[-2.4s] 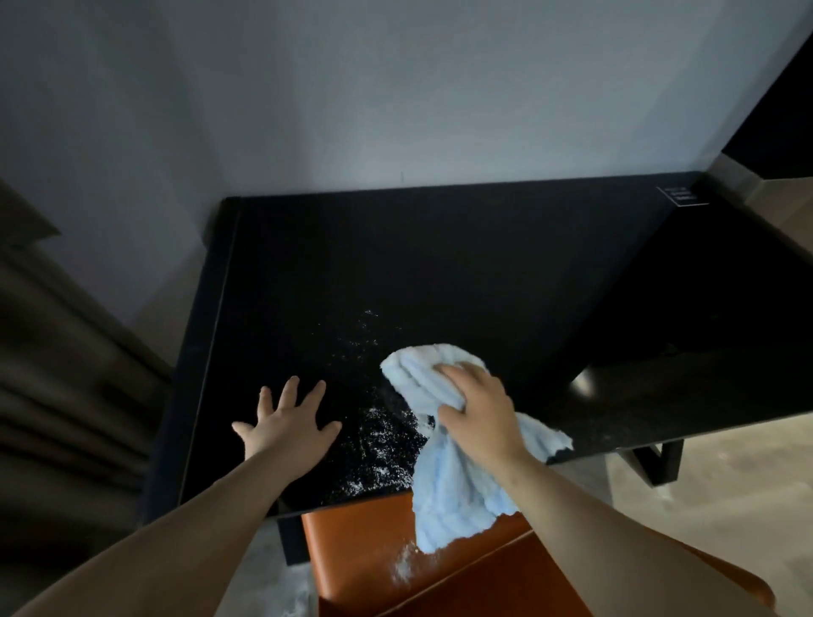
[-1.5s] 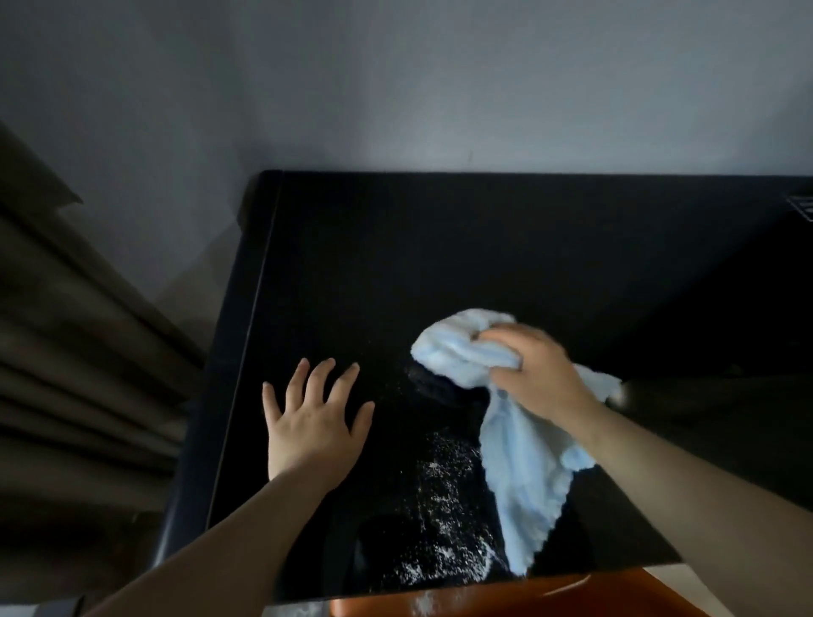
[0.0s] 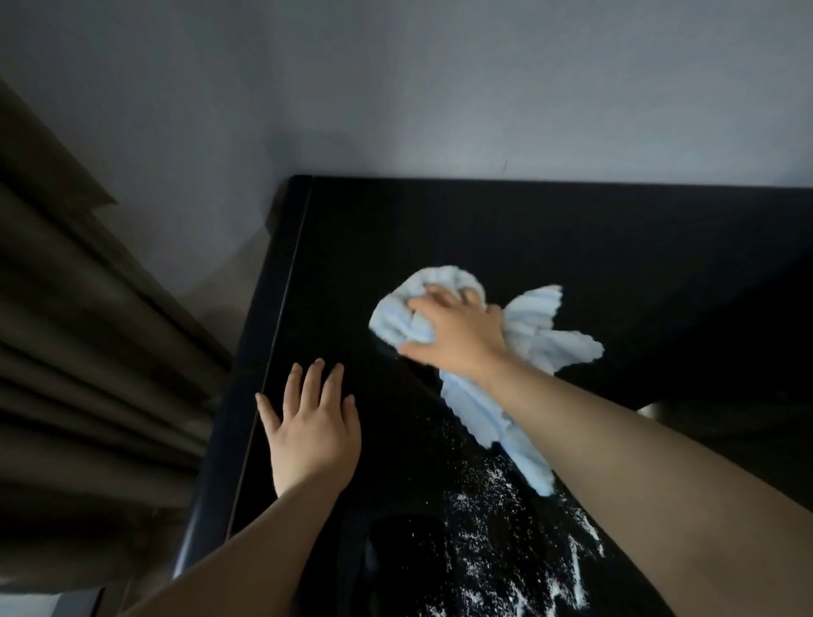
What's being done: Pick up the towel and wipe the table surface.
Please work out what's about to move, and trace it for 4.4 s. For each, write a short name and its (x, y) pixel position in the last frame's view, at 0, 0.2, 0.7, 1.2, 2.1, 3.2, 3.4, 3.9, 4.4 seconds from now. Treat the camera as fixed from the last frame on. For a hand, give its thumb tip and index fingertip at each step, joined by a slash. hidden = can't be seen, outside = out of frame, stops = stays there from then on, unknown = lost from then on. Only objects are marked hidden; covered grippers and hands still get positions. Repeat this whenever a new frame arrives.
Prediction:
light blue towel: (480, 350) (478, 405) (435, 336) (474, 345) (631, 518) (616, 540) (682, 526) (625, 401) (587, 460)
left hand: (345, 392)/(332, 358) (338, 394)/(332, 360) (322, 389)/(310, 355) (326, 391)/(316, 363) (384, 450)/(382, 401) (404, 499)/(407, 437) (410, 481)/(405, 419) (398, 416)/(407, 369) (375, 419)/(386, 380)
right hand: (398, 346)/(402, 316) (429, 418)/(425, 399) (359, 345)/(347, 318) (412, 362)/(393, 322) (580, 468)/(551, 426) (605, 475)/(610, 416) (673, 454)/(725, 420) (596, 348)/(612, 305) (554, 397)/(526, 368)

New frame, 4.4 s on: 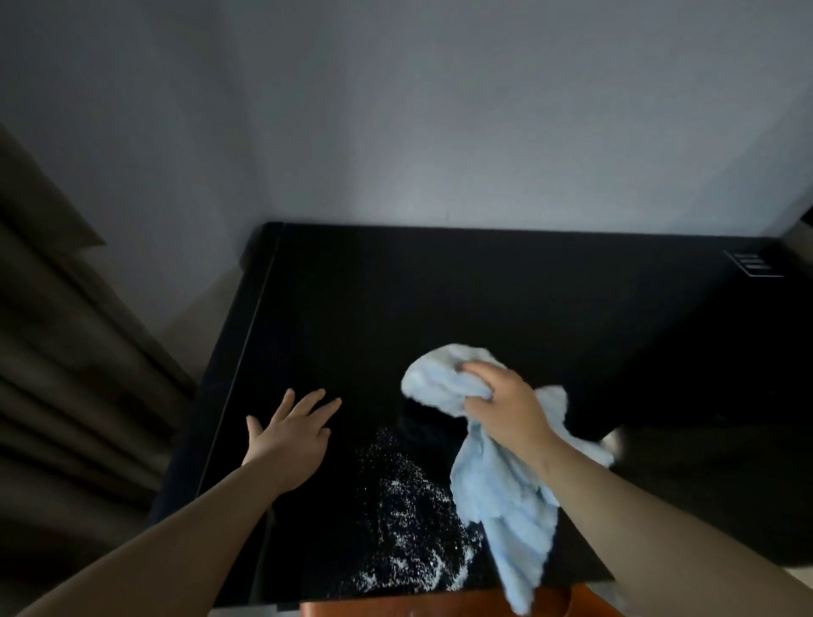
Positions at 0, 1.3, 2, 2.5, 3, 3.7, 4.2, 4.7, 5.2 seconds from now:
light blue towel: (495, 445) (584, 505) (305, 458) (348, 465) (245, 425) (286, 358) (247, 443) (208, 501) (163, 496)
left hand: (326, 422)/(337, 390) (375, 462)/(366, 426) (204, 475)/(204, 418) (189, 477)/(203, 425) (150, 481)/(171, 449) (106, 478)/(124, 437) (71, 498)/(83, 468) (81, 455)/(96, 447) (61, 438)/(74, 430)
right hand: (470, 395)/(448, 372) (553, 476)/(563, 419) (281, 425)/(278, 374) (330, 442)/(324, 393) (205, 425)/(186, 373) (250, 365)/(248, 328) (147, 456)/(157, 426) (181, 461)/(180, 422) (167, 427)/(180, 391)

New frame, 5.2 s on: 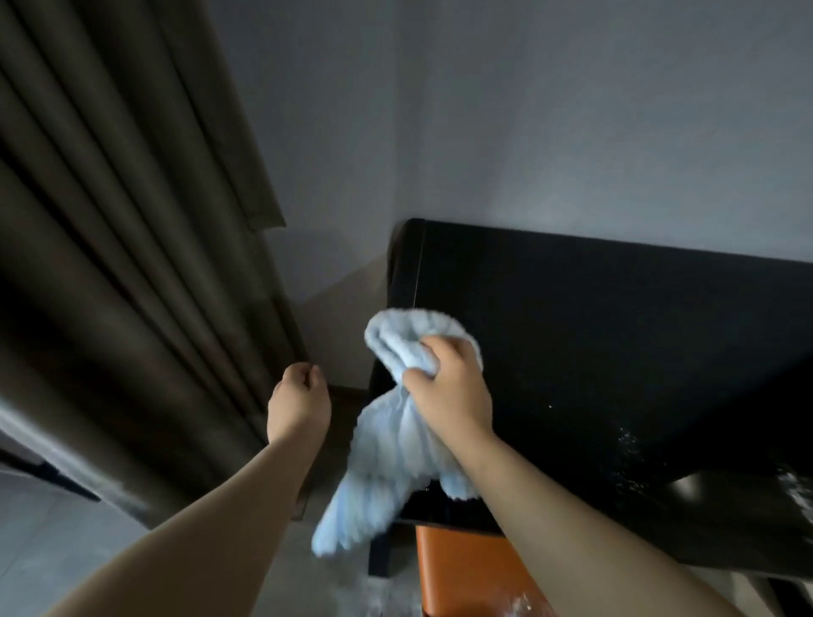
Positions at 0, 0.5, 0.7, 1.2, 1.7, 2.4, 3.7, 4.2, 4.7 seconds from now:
light blue towel: (404, 420) (414, 344) (448, 329) (536, 416) (420, 459) (480, 471) (643, 458) (783, 519) outside
left hand: (311, 367)/(308, 365) (375, 348)/(368, 333) (397, 343)/(389, 322) (425, 379)/(417, 348) (356, 391)/(362, 399) (366, 405)/(366, 391) (580, 446)/(556, 412) (696, 501)/(660, 460) (762, 534)/(718, 491)
right hand: (411, 366)/(414, 340) (383, 328)/(407, 298) (433, 310)/(455, 291) (541, 395)/(548, 368) (388, 445)/(416, 406) (475, 439)/(493, 409) (614, 428)/(622, 392) (747, 490)/(753, 449) outside

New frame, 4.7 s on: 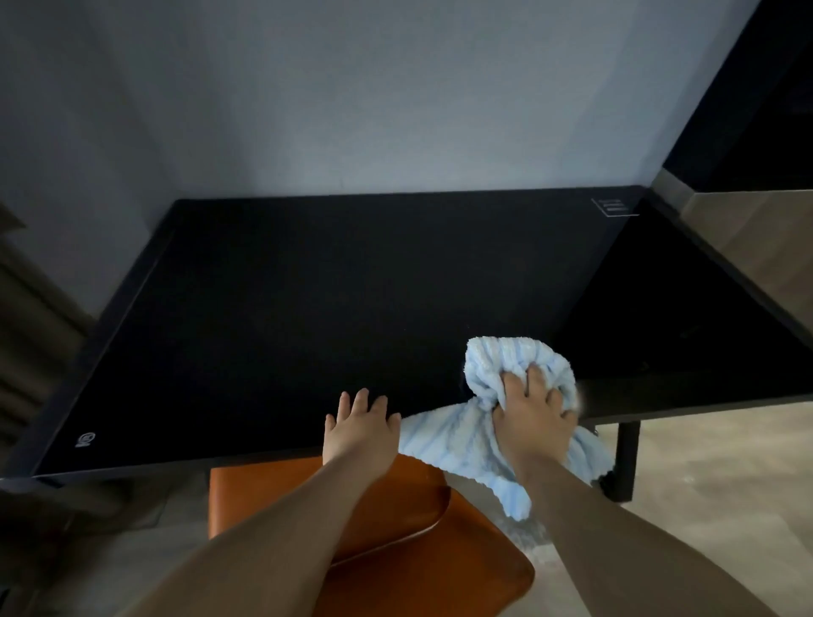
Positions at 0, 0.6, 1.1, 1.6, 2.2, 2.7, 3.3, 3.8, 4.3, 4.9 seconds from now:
light blue towel: (508, 420) (539, 378) (251, 350) outside outside outside outside (64, 407) (149, 329) (180, 348)
left hand: (391, 410)/(381, 385) (424, 370)/(415, 348) (224, 306)/(212, 295) outside outside outside outside (135, 381)/(109, 351) (216, 291)/(196, 283) (250, 331)/(222, 305)
right hand: (493, 404)/(506, 371) (514, 368)/(530, 340) (240, 345)/(272, 277) outside outside outside outside/(44, 338) (204, 339)/(226, 314) (302, 320)/(313, 297) (355, 353)/(370, 322)

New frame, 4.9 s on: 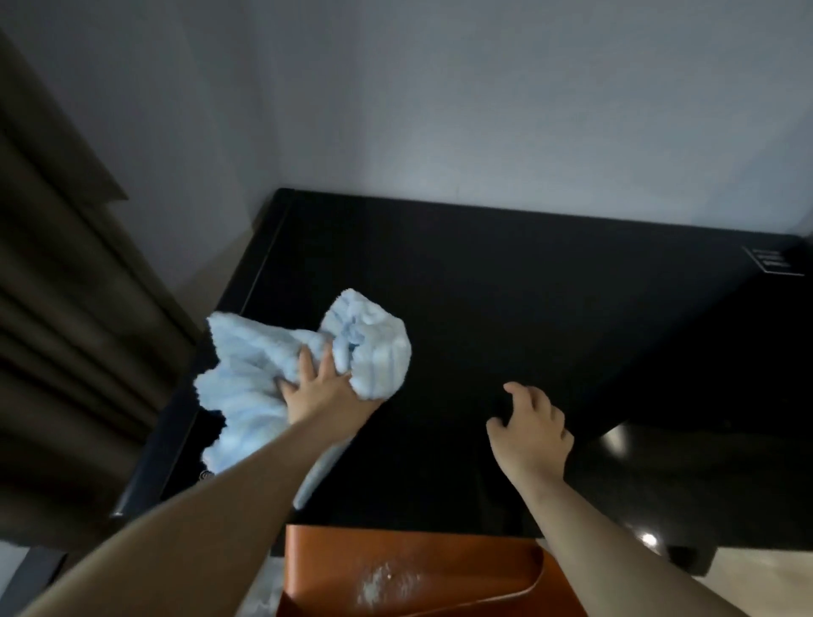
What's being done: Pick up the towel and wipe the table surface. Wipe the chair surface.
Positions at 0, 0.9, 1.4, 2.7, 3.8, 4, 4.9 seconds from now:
light blue towel: (305, 382) (443, 459) (773, 577) (698, 395) outside outside outside
left hand: (382, 372)/(348, 334) (513, 466)/(503, 417) outside (772, 400)/(727, 348) outside outside outside
right hand: (494, 413)/(510, 377) (662, 515)/(674, 473) outside outside outside outside outside

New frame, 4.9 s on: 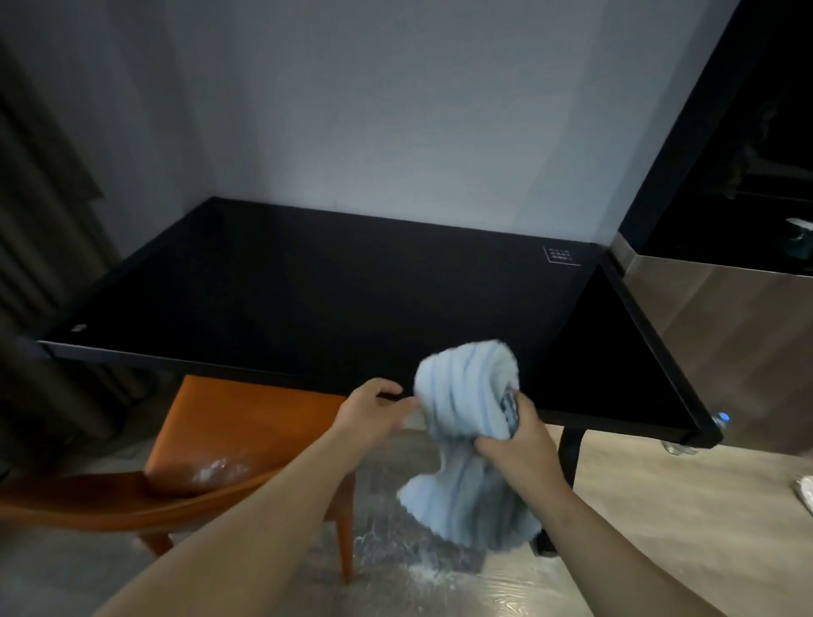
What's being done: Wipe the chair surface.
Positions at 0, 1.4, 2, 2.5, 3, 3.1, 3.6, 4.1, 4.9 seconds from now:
light blue towel: (467, 439) (225, 447) outside outside outside (130, 585) (261, 458) (245, 433) (196, 485)
orange chair: (222, 458) (210, 459) (183, 540) (188, 558) (205, 554) (205, 554) (205, 554) (205, 554) (201, 544)
left hand: (414, 396)/(403, 385) (160, 520)/(174, 510) outside outside (126, 611)/(159, 584) (153, 572)/(173, 556) (229, 505)/(233, 500) (189, 501)/(190, 485) (117, 539)/(104, 530)
right hand: (476, 435)/(498, 388) (258, 487)/(244, 457) outside outside (131, 591)/(166, 587) (190, 542)/(209, 548) (289, 454)/(296, 460) (272, 431)/(281, 433) (300, 575)/(330, 558)

